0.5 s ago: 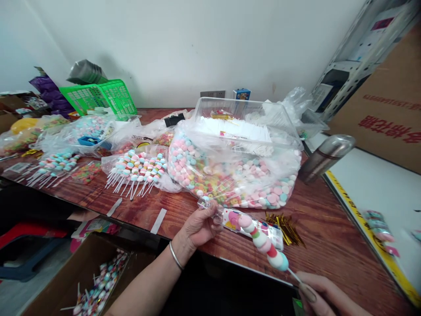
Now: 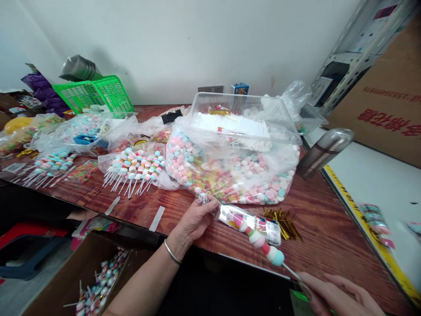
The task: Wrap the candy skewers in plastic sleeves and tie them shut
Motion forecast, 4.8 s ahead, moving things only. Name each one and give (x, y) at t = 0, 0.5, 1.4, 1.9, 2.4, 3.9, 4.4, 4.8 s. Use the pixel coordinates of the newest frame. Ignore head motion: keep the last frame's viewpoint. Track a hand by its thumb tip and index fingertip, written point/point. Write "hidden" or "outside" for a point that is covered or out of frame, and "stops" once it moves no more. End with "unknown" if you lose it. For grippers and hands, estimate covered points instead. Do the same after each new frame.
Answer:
printed clear plastic sleeve: (221, 212) (221, 208) (220, 208) (224, 211) (222, 205) (225, 201) (247, 208) (262, 215)
marshmallow candy skewer: hidden (236, 237) (228, 221) (223, 210) (219, 203) (225, 201) (245, 209) (260, 214)
gold twist tie: hidden hidden hidden hidden hidden hidden (312, 225) (307, 217)
left hand: (217, 201)/(214, 203) (225, 196)/(224, 202) (234, 201)/(231, 210) (231, 201)/(234, 207) (237, 208)/(243, 213) (231, 213)/(230, 212) (235, 213)/(233, 212) (243, 213)/(248, 216)

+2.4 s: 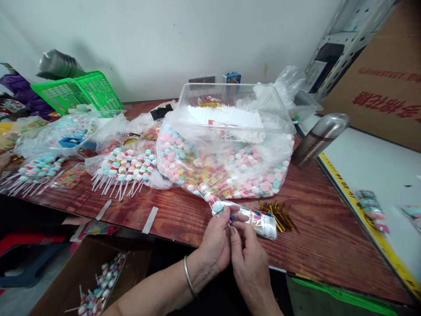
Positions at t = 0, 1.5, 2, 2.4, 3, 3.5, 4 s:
printed clear plastic sleeve: (214, 203) (218, 198) (241, 203) (256, 210) (268, 210) (260, 199) (266, 202)
marshmallow candy skewer: (212, 200) (218, 198) (239, 204) (254, 210) (266, 211) (258, 200) (263, 203)
gold twist tie: hidden hidden (308, 216) (302, 210) (253, 219) (253, 218) (248, 215)
left hand: (229, 205)/(236, 209) (224, 210)/(223, 208) (228, 210)/(227, 208) (236, 210)/(242, 212) (246, 213)/(252, 210) (252, 210)/(251, 214) (244, 213)/(250, 214)
right hand: (233, 229)/(232, 220) (306, 230)/(301, 232) (316, 233)/(309, 235) (306, 228)/(302, 226) (257, 225)/(255, 232) (250, 220)/(249, 212) (251, 218)/(249, 220)

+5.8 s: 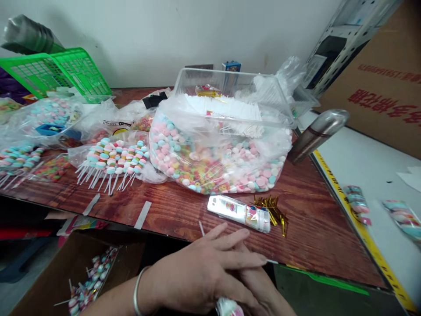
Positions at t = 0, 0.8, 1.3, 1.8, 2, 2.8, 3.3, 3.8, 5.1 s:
printed clear plastic sleeve: hidden (222, 206) (221, 204) (229, 203) (234, 208) (226, 207) (219, 207) (215, 203) (161, 193)
left hand: (231, 292)/(257, 301) (196, 229)/(193, 232) (231, 221)/(227, 231) (236, 207)/(232, 206) (227, 197)/(228, 204) (216, 214)/(221, 203) (215, 199)/(211, 202) (200, 191)/(194, 197) (155, 185)/(156, 194)
right hand: (222, 235)/(208, 234) (233, 208)/(236, 205) (228, 204)/(229, 207) (235, 207)/(233, 209) (231, 210)/(237, 199) (235, 205)/(235, 204) (230, 207)/(230, 214) (245, 215)/(239, 205) (185, 193)/(186, 194)

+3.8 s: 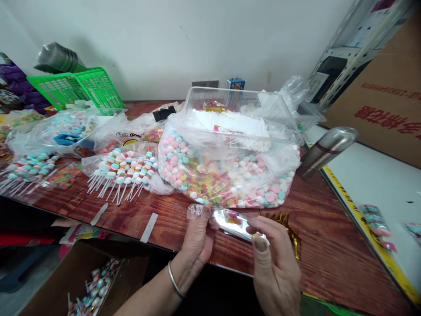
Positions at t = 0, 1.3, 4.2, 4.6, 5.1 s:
printed clear plastic sleeve: (225, 219) (171, 206) (219, 216) (218, 216) (229, 225)
left hand: (209, 205)/(203, 211) (165, 198)/(165, 207) (227, 204)/(223, 210) (225, 203)/(224, 208) (243, 220)/(243, 233)
right hand: (258, 236)/(250, 224) (194, 208)/(195, 208) unknown

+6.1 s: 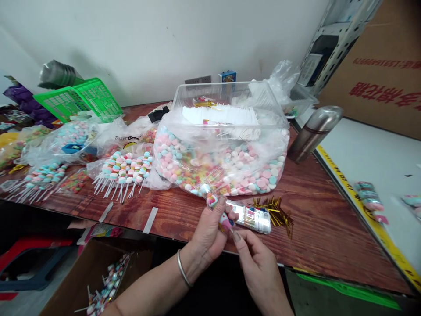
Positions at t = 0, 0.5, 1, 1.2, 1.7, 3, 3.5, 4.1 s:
printed clear plastic sleeve: (217, 207) (212, 199) (227, 197) (227, 200) (226, 212) (236, 204) (246, 206) (232, 191)
marshmallow candy skewer: (216, 205) (211, 197) (227, 197) (227, 200) (226, 212) (235, 205) (244, 207) (230, 193)
gold twist tie: hidden hidden hidden hidden hidden (284, 207) (229, 207) (224, 207)
left hand: (227, 198)/(227, 206) (228, 203)/(237, 203) (239, 216)/(247, 210) (238, 216)/(247, 212) (238, 231)/(245, 233) (218, 210)/(224, 209) (223, 214)/(229, 212) (226, 204)/(227, 208)
right hand: (233, 232)/(228, 241) (230, 230)/(235, 212) (243, 223)/(233, 218) (239, 223)/(231, 221) (237, 230)/(239, 256) (288, 220)/(285, 215) (230, 215)/(230, 225) (228, 211)/(232, 202)

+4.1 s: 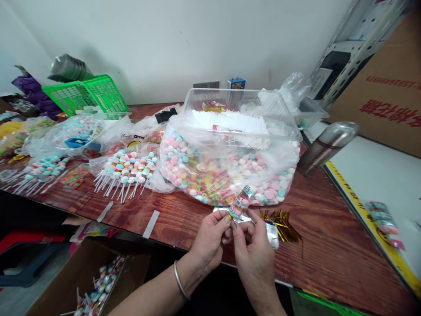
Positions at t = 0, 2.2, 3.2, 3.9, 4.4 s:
printed clear plastic sleeve: hidden (225, 218) (236, 218) (228, 218) (216, 216)
right hand: (236, 223)/(240, 213) (233, 217)/(235, 216) (240, 220)/(240, 218) (245, 226)/(251, 208) (230, 221)/(229, 214)

